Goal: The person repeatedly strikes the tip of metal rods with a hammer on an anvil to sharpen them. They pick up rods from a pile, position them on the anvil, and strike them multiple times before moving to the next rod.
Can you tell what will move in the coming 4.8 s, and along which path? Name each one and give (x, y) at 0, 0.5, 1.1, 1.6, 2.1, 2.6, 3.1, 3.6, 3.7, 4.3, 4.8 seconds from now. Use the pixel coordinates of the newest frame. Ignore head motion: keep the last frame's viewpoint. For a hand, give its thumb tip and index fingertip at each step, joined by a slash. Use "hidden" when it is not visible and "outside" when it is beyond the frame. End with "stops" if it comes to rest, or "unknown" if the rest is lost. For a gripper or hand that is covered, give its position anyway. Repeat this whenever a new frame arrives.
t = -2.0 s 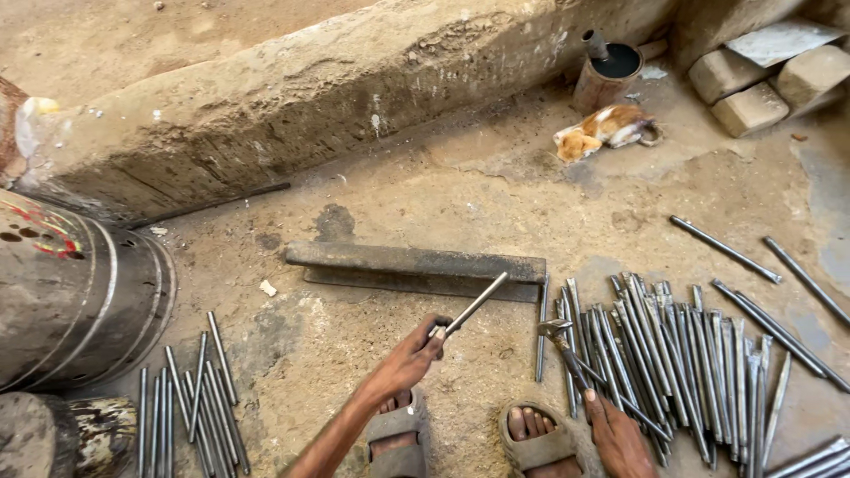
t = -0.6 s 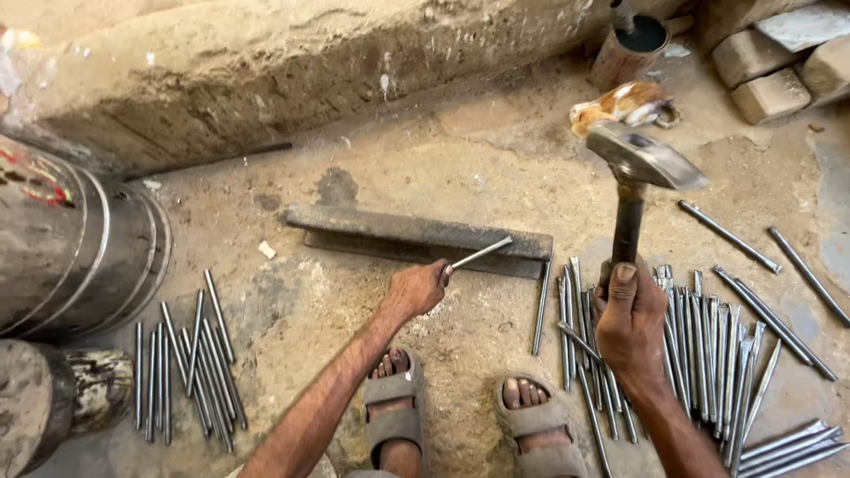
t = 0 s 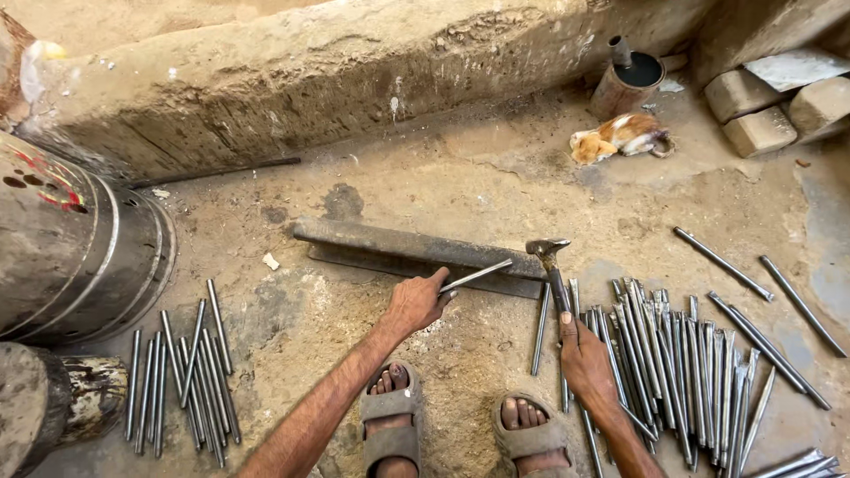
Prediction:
hammer: (555, 281) (602, 243) (589, 257) (548, 279) (532, 280) (533, 291) (531, 295) (521, 286) (523, 269) (569, 243) (535, 280)
steel rod: (471, 278) (472, 278) (472, 279) (474, 279) (472, 278) (445, 337) (460, 276) stops
left hand: (453, 294)/(441, 282) (446, 292)/(435, 293) (444, 297)/(433, 293) (443, 296)/(434, 294) (447, 288)/(440, 286) (437, 339)/(430, 342) (438, 290)/(424, 286) (433, 285)/(422, 286) (433, 287)/(422, 288) (434, 290)/(423, 293) (436, 284)/(430, 286)
right hand: (568, 319)/(561, 343) (611, 305)/(590, 321) (575, 312)/(562, 326) (553, 314)/(554, 330) (543, 311)/(550, 325) (544, 321)/(546, 333) (544, 324)/(547, 338) (535, 310)/(538, 325) (544, 294)/(547, 300) (586, 299)/(575, 315) (550, 310)/(552, 324)

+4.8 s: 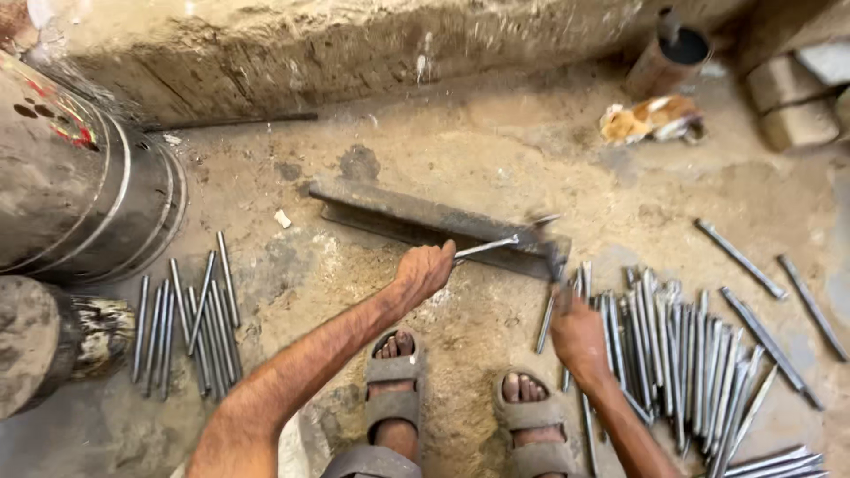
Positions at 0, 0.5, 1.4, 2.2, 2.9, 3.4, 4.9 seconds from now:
hammer: (552, 259) (543, 263) (574, 242) (558, 272) (555, 276) (563, 280) (576, 280)
steel rod: (481, 248) (459, 312) (479, 257) (482, 250) (482, 283) (502, 258) (508, 254)
left hand: (451, 254)/(445, 257) (451, 314)/(440, 314) (450, 274)/(439, 268) (459, 271)/(449, 274) (470, 293)/(459, 296) (478, 272)/(467, 267) (478, 263)/(475, 252)
right hand: (565, 290)/(564, 304) (550, 291)/(552, 308) (582, 292)/(573, 294) (568, 303)/(566, 314) (567, 310)/(560, 328) (573, 309)/(571, 327) (586, 308)/(586, 312)

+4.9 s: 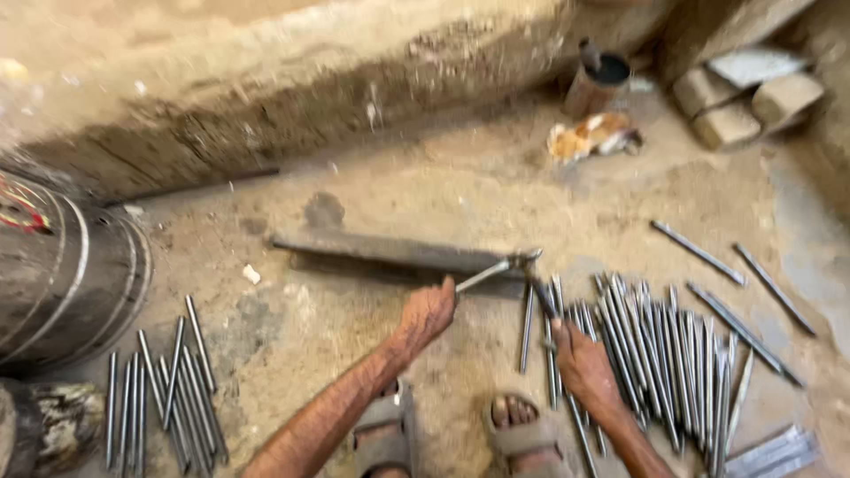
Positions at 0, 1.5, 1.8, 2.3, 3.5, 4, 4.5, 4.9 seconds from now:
hammer: (543, 295) (563, 265) (554, 266) (534, 290) (689, 408) (646, 382) (607, 357) (579, 375)
steel rod: (201, 344) (201, 344) (201, 344) (201, 344) (201, 344) (201, 344) (292, 329) (364, 317)
left hand: (450, 291)/(446, 281) (450, 297)/(437, 297) (454, 291)/(441, 292) (453, 294)/(440, 296) (450, 356)/(453, 349) (215, 377)/(193, 382) (223, 374)/(206, 378) (402, 297)/(396, 298)
right hand: (555, 321)/(558, 325) (568, 313)/(565, 314) (568, 312)/(566, 322) (554, 325)/(554, 331) (702, 436)/(677, 447) unknown

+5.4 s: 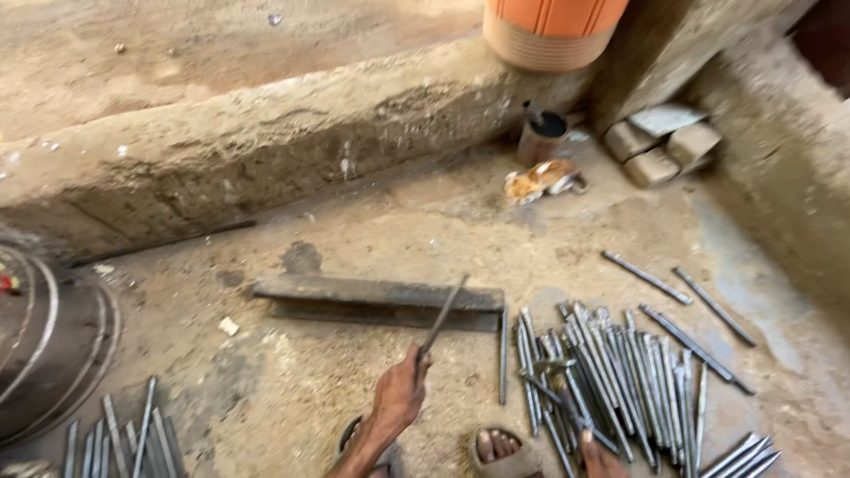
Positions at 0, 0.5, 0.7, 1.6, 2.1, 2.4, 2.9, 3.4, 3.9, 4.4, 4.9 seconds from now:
hammer: (571, 396) (512, 330) (503, 319) (499, 326) (491, 320) (519, 294) (511, 308) (504, 306) (502, 302) (511, 295) (506, 338)
steel rod: (441, 321) (430, 320) (430, 320) (434, 321) (426, 322) (424, 322) (436, 314) (434, 316) (435, 316) (434, 319) (421, 353)
left hand: (425, 362)/(421, 355) (404, 338)/(394, 341) (406, 336)/(399, 339) (410, 344)/(399, 353) (401, 345)/(396, 347) (408, 340)/(396, 339) (416, 330)/(400, 335) (413, 336)/(399, 339) (413, 336)/(402, 340) (410, 336)/(398, 342) (410, 357)/(400, 361)
right hand: (576, 405)/(574, 421) (533, 361)/(536, 365) (524, 345)/(524, 356) (521, 338)/(522, 363) (506, 338)/(510, 357) (535, 333)/(532, 353) (532, 340)/(528, 361) (518, 326)/(523, 346) (521, 331)/(525, 345) (530, 330)/(530, 348) (522, 365)/(524, 373)

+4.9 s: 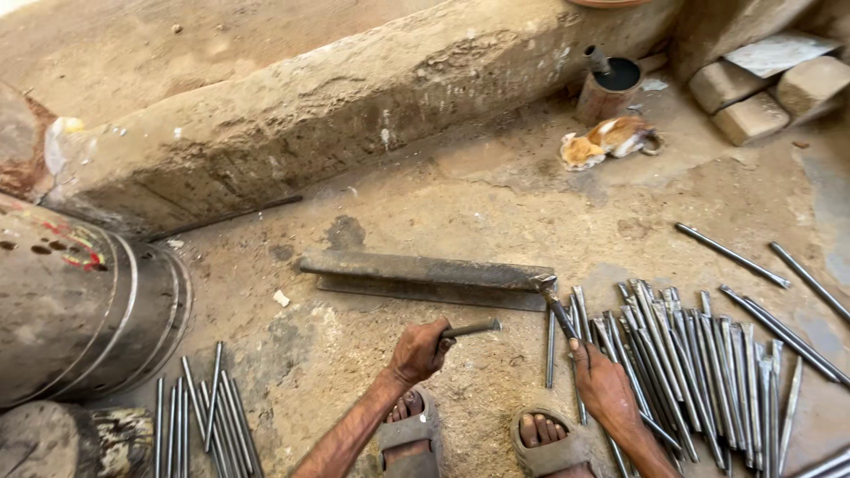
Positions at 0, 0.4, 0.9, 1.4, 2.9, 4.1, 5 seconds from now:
hammer: (560, 315) (545, 304) (612, 242) (577, 262) (530, 302) (603, 251) (572, 278)
steel rod: (467, 329) (472, 290) (475, 292) (475, 290) (473, 355) (490, 287) (490, 288)
left hand: (456, 332)/(446, 335) (450, 309)/(434, 315) (450, 312)/(436, 315) (451, 308)/(435, 312) (467, 359)/(459, 369) (471, 309)/(458, 312) (472, 311)/(460, 313)
right hand: (577, 345)/(580, 352) (564, 338)/(564, 354) (607, 313)/(595, 335) (572, 311)/(568, 325) (544, 327)/(547, 337) (605, 300)/(590, 315) (580, 312)/(578, 326)

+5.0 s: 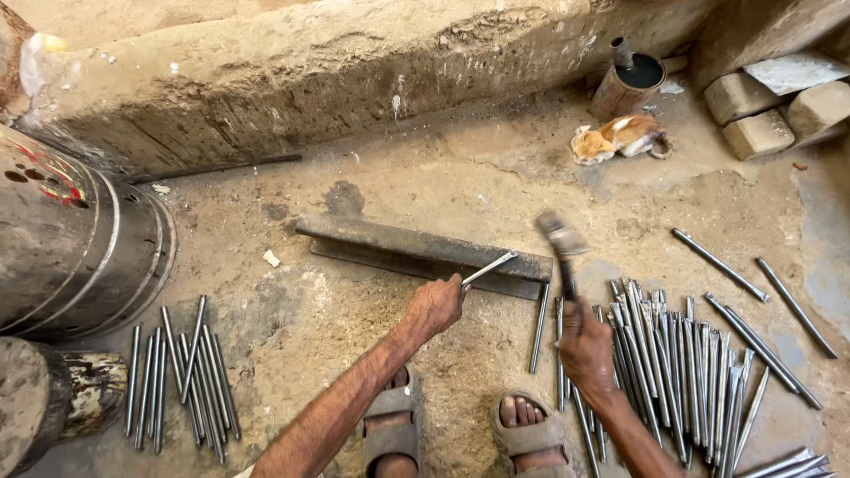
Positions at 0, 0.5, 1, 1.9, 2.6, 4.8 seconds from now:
hammer: (567, 271) (540, 280) (560, 285) (549, 280) (547, 289) (601, 319)
steel rod: (193, 349) (193, 349) (193, 349) (193, 349) (193, 349) (291, 373)
left hand: (464, 291)/(452, 293) (467, 290)/(452, 293) (467, 287)/(452, 285) (460, 292)/(452, 293) (461, 293)/(452, 293) (282, 368)/(279, 364)
right hand: (572, 304)/(566, 317) (555, 310)/(560, 322) (581, 318)/(576, 326) (564, 312)/(566, 318) (560, 322)/(558, 334) (613, 335)/(603, 359)

